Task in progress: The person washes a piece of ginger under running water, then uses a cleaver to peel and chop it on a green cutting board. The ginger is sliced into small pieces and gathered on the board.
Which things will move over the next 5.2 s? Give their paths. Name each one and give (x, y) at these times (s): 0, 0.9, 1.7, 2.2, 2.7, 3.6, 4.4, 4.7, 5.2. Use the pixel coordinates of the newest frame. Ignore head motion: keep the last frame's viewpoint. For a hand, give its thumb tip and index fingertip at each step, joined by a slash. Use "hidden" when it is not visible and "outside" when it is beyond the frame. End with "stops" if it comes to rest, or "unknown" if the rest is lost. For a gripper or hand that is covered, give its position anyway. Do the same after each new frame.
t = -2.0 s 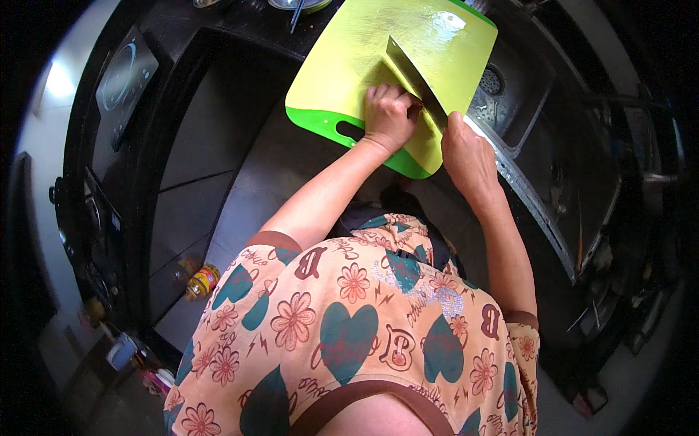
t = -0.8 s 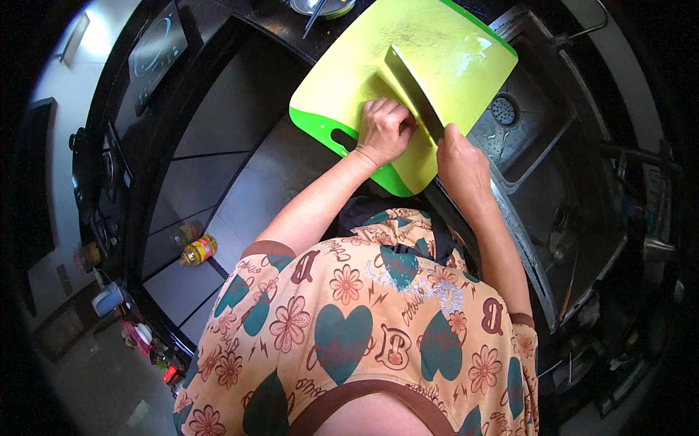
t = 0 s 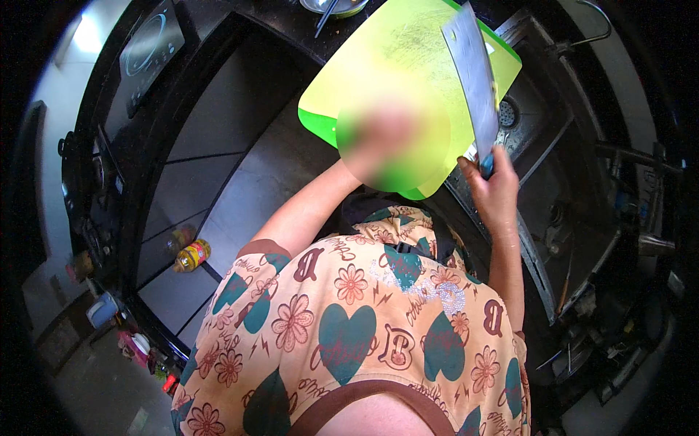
steel cleaver with dark handle: (475, 87) (417, 137) (412, 108) (413, 111) (411, 113) (415, 101) (413, 110) (420, 98) (415, 97)
left hand: (422, 136)/(419, 127) (415, 128)/(423, 118) stops
right hand: (464, 160)/(483, 154) (452, 186)/(458, 181) (444, 157)/(447, 153) (447, 162)/(450, 157) (446, 165)/(449, 161) (444, 152)/(448, 148) (442, 162)/(446, 158) (446, 153)/(452, 149) (444, 152)/(448, 147)

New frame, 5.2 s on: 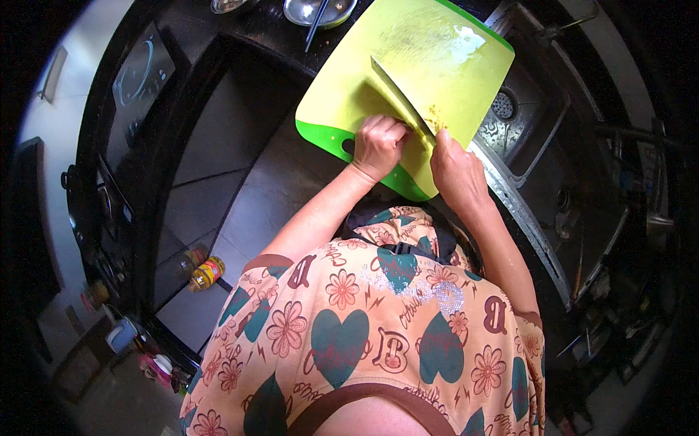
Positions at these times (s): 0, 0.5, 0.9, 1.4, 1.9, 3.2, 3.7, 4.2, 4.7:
steel cleaver with dark handle: (406, 100) (410, 95) (402, 100) (431, 95) (447, 101) (433, 127) (428, 107) (422, 96) (429, 108)
yellow ginger pieces: (430, 120) (430, 118) (432, 118) (416, 128) hidden (419, 124) (420, 123) (422, 124) (416, 120)
left hand: (405, 133)/(404, 134) (404, 130)/(403, 130) (403, 130)/(403, 132) (385, 110)/(376, 93) (412, 107)/(421, 103) (416, 127)/(413, 119) (414, 128)/(411, 120) (418, 129)/(416, 117) (409, 131)/(408, 121)
right hand: (440, 152)/(444, 147) (437, 145)/(445, 143) (432, 147)/(439, 145) (450, 143)/(456, 143) (455, 139)/(453, 142) (453, 178)/(461, 178) (449, 161)/(457, 159) (442, 149)/(451, 147) (451, 164)/(459, 162)

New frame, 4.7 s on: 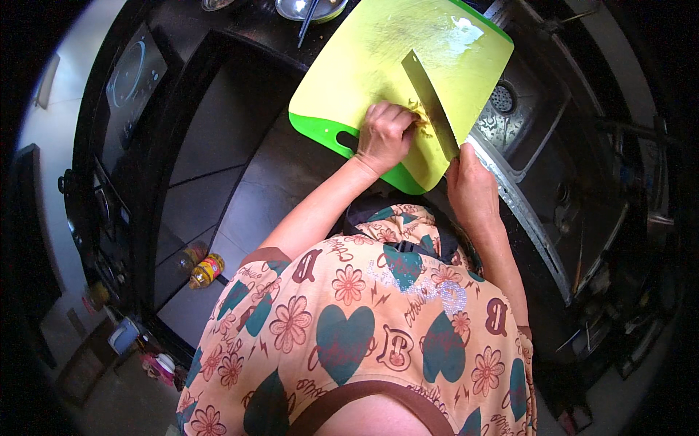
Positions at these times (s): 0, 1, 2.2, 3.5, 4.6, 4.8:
steel cleaver with dark handle: (433, 107) (425, 105) (417, 99) (419, 104) (413, 96) (432, 88)
yellow ginger pieces: (419, 119) (419, 119) (434, 116) (432, 117) (430, 114) (421, 119)
right hand: (454, 163)/(462, 162) (448, 157)/(455, 155) (439, 150)/(448, 148) (440, 155)/(449, 155) (435, 144)/(442, 142) (451, 139)/(460, 138)

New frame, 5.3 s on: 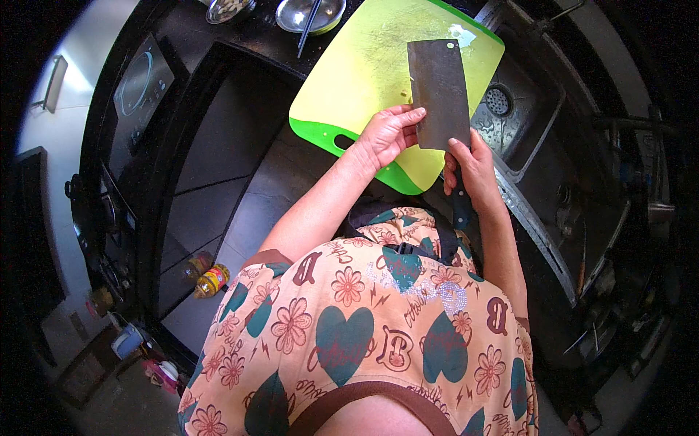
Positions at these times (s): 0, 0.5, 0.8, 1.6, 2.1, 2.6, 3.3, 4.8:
steel cleaver with dark handle: (440, 100) (448, 106) (450, 114) (502, 128) (466, 137) (453, 141) (444, 143) (438, 148)
yellow ginger pieces: (418, 121) (419, 120) (419, 120) (418, 112) (420, 105) (417, 109) stops
left hand: (416, 105)/(424, 108) (416, 104)/(421, 100) (422, 93)/(415, 89) (410, 121)/(406, 110) (418, 118)/(415, 111) (411, 121)/(408, 112) (411, 118)/(408, 117) (404, 119)/(400, 117)
right hand: (451, 140)/(447, 137) (456, 147)/(453, 140) (462, 162)/(460, 156) (479, 179)/(481, 189) (461, 186)/(468, 175) (455, 191)/(460, 183) (451, 195)/(454, 182) (447, 197)/(452, 184)

